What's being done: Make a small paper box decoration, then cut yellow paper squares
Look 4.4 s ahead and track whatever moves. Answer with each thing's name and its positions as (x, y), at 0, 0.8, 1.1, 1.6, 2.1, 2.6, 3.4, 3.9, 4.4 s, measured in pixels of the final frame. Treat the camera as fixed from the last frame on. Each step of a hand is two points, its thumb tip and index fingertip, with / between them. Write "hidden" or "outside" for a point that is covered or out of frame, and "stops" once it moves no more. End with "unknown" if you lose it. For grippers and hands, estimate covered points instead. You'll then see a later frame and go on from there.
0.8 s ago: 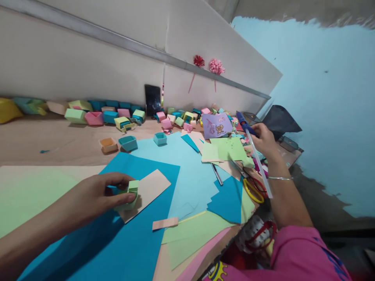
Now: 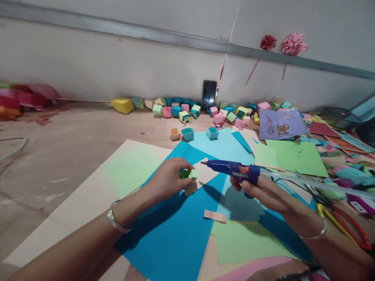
blue hot glue gun: (236, 170) (234, 177) (231, 179) (232, 179) (232, 184) (276, 149) (289, 158) stops
small green paper box: (189, 175) (191, 177) (191, 177) (191, 177) (191, 178) (189, 176) (188, 159) (188, 155) (187, 152)
left hand: (193, 179)/(193, 173) (194, 183)/(196, 175) (195, 184)/(196, 176) (196, 182)/(199, 176) (196, 182)/(199, 176) (196, 180)/(195, 176) (197, 165)/(192, 159) (195, 161)/(192, 152) (193, 162)/(192, 154)
right hand: (239, 183)/(232, 186) (238, 190)/(234, 198) (234, 192)/(227, 195) (234, 194)/(224, 192) (233, 195)/(222, 191) (271, 162)/(264, 161) (212, 179)/(214, 160) (187, 166)/(187, 157) (187, 168)/(184, 147)

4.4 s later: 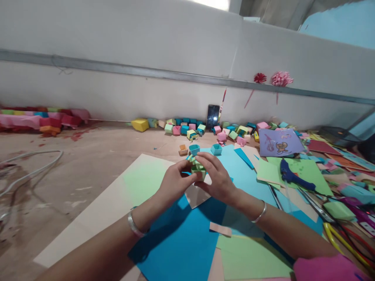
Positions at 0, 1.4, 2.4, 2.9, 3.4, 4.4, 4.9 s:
small green paper box: (197, 165) (225, 149) (217, 154) (216, 149) (217, 148) (213, 153) (209, 159)
small light blue paper box: (194, 149) (202, 146) (210, 148) (211, 145) (212, 144) (206, 147) (206, 149)
left hand: (202, 173)/(200, 166) (200, 151)/(201, 143) (214, 157)/(211, 145) (215, 151)/(211, 139) (217, 152)/(211, 139) (205, 153)/(211, 144) (197, 155)/(208, 142)
right hand: (196, 179)/(195, 160) (222, 156)/(219, 147) (213, 160)/(215, 151) (215, 154)/(213, 144) (221, 148)/(219, 143) (209, 158)/(210, 146) (203, 165)/(209, 146)

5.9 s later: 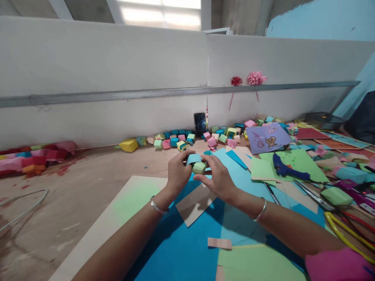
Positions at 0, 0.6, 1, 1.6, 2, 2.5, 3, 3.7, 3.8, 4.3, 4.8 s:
small green paper box: (199, 168) (202, 160) (205, 159) (207, 157) (203, 157) (202, 160) (203, 162) (201, 159) (202, 161) (207, 166) (209, 167)
small light blue paper box: (194, 159) (195, 156) (196, 158) (199, 160) (196, 156) (199, 154) (201, 157) (200, 159) (200, 161) (202, 165) (203, 168)
left hand: (188, 166)/(196, 153) (194, 167)/(199, 147) (202, 165)/(200, 148) (205, 168)/(205, 151) (201, 164)/(195, 142) (203, 165)/(201, 147) unknown
right hand: (194, 175)/(199, 158) (202, 164)/(201, 155) (203, 163)/(207, 157) (206, 158)/(211, 158) (208, 159)/(208, 160) (206, 160)/(205, 151) (204, 162)/(202, 153) (211, 157)/(207, 154) (211, 160)/(206, 160) (210, 169)/(208, 166) (214, 172)/(213, 168)

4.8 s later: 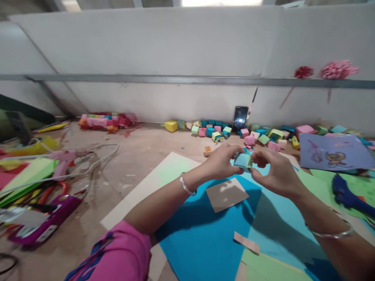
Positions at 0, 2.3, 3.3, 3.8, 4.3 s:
blue hot glue gun: (348, 197) (361, 193) hidden hidden outside
small green paper box: (250, 162) (222, 179) (221, 194) (222, 193) (226, 192)
small light blue paper box: (242, 161) (224, 186) (221, 198) (222, 197) (225, 196)
left hand: (243, 173)/(246, 158) (229, 190)/(225, 176) (221, 186)/(218, 185) (224, 189)/(223, 178) (248, 236)/(243, 233)
right hand: (254, 169)/(255, 164) outside unknown

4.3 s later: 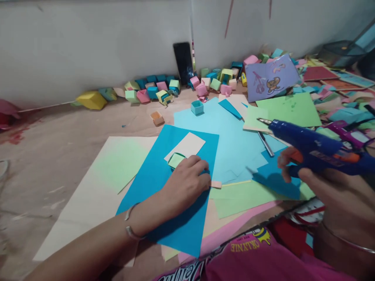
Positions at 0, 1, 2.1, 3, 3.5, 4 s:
blue hot glue gun: (321, 148) (254, 167) (250, 185) (246, 187) (245, 188) (247, 197)
small peach paper strip: (213, 184) (223, 178) (217, 181) (220, 186) (216, 186) (213, 185)
left hand: (209, 184)/(206, 183) (220, 181)/(218, 177) (220, 181)/(225, 180) (215, 187)/(228, 184) (212, 189)/(221, 177) (207, 178)/(212, 185)
right hand: (290, 169)/(285, 162) (231, 180)/(229, 174) (222, 187)/(223, 185) unknown

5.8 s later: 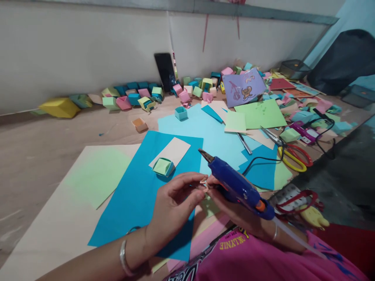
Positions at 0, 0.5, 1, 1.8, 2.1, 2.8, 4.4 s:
small peach paper strip: (204, 184) (206, 189) (199, 180) (192, 176) (193, 176) (193, 175) (199, 184)
left hand: (205, 191)/(206, 181) (204, 194)/(209, 187) (198, 182)/(196, 181) (189, 180)/(192, 182) (189, 180)/(193, 182) (190, 180)/(193, 180) (203, 187)/(197, 186)

